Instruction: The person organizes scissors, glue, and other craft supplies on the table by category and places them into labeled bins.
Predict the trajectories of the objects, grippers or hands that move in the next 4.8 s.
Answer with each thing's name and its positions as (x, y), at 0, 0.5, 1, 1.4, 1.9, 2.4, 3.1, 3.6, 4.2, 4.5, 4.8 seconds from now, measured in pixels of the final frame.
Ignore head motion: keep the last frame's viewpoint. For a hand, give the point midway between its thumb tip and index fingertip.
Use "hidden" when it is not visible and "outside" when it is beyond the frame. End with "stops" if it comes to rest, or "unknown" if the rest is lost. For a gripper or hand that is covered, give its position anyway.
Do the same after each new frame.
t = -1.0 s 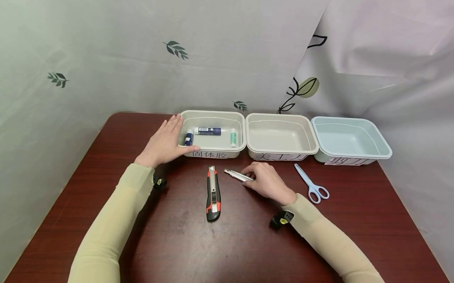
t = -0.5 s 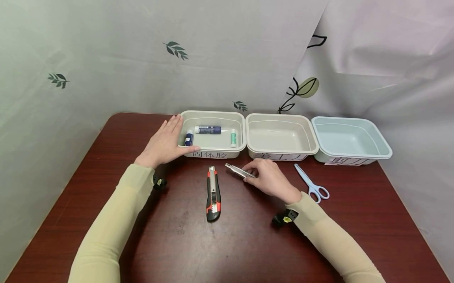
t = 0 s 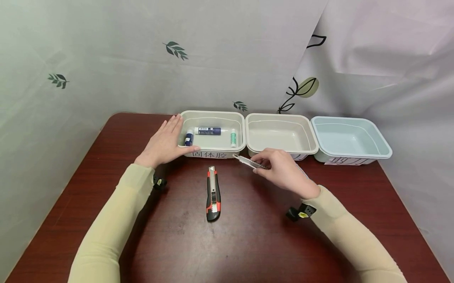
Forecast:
slim silver utility knife: (251, 164) (268, 140) (274, 129) (274, 137) stops
right hand: (250, 167) (268, 143) (273, 130) (274, 136) (274, 140) (274, 135) (267, 130) (258, 134) (242, 148) (234, 161) (225, 173)

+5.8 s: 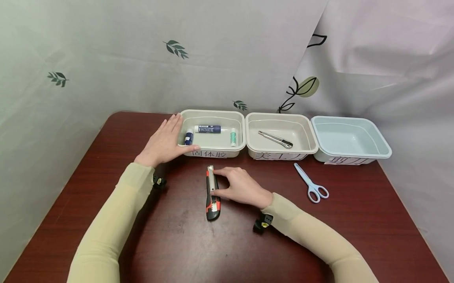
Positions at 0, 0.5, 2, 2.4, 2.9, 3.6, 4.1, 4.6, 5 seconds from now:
red and black utility knife: (212, 193) (209, 194) (225, 188) (230, 179) (237, 172) (247, 170) (254, 160) (269, 134) (276, 119)
right hand: (206, 184) (199, 188) (226, 192) (230, 184) (238, 178) (248, 175) (255, 163) (269, 136) (279, 120)

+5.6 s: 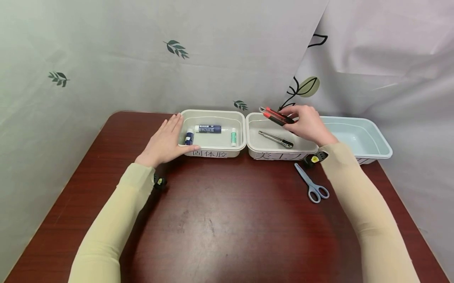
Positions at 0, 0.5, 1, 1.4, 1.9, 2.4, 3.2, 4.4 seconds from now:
red and black utility knife: (279, 117) (278, 126) (277, 131) stops
right hand: (281, 119) (278, 126) (278, 127) (278, 126) (282, 120) (288, 121) (301, 138) (306, 165)

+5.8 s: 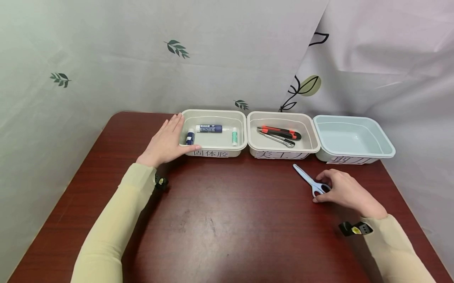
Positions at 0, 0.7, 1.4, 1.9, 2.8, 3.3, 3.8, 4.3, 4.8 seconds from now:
light blue scissors: (313, 184) (314, 184) (313, 182) (311, 179) (306, 165) (317, 152) (331, 134) (346, 125) (352, 128)
right hand: (314, 192) (315, 194) (316, 191) (312, 188) (308, 176) (318, 162) (332, 143) (346, 132) (353, 133)

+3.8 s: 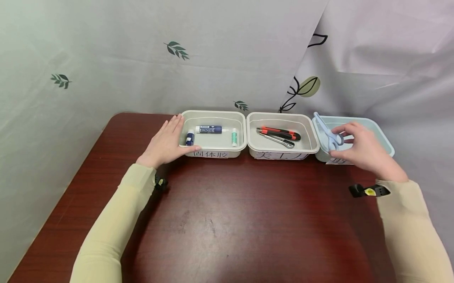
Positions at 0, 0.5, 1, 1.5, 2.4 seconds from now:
light blue scissors: (330, 134) (345, 125) (351, 128) (341, 147) (341, 147)
right hand: (332, 144) (345, 133) (352, 134) (350, 135) unknown

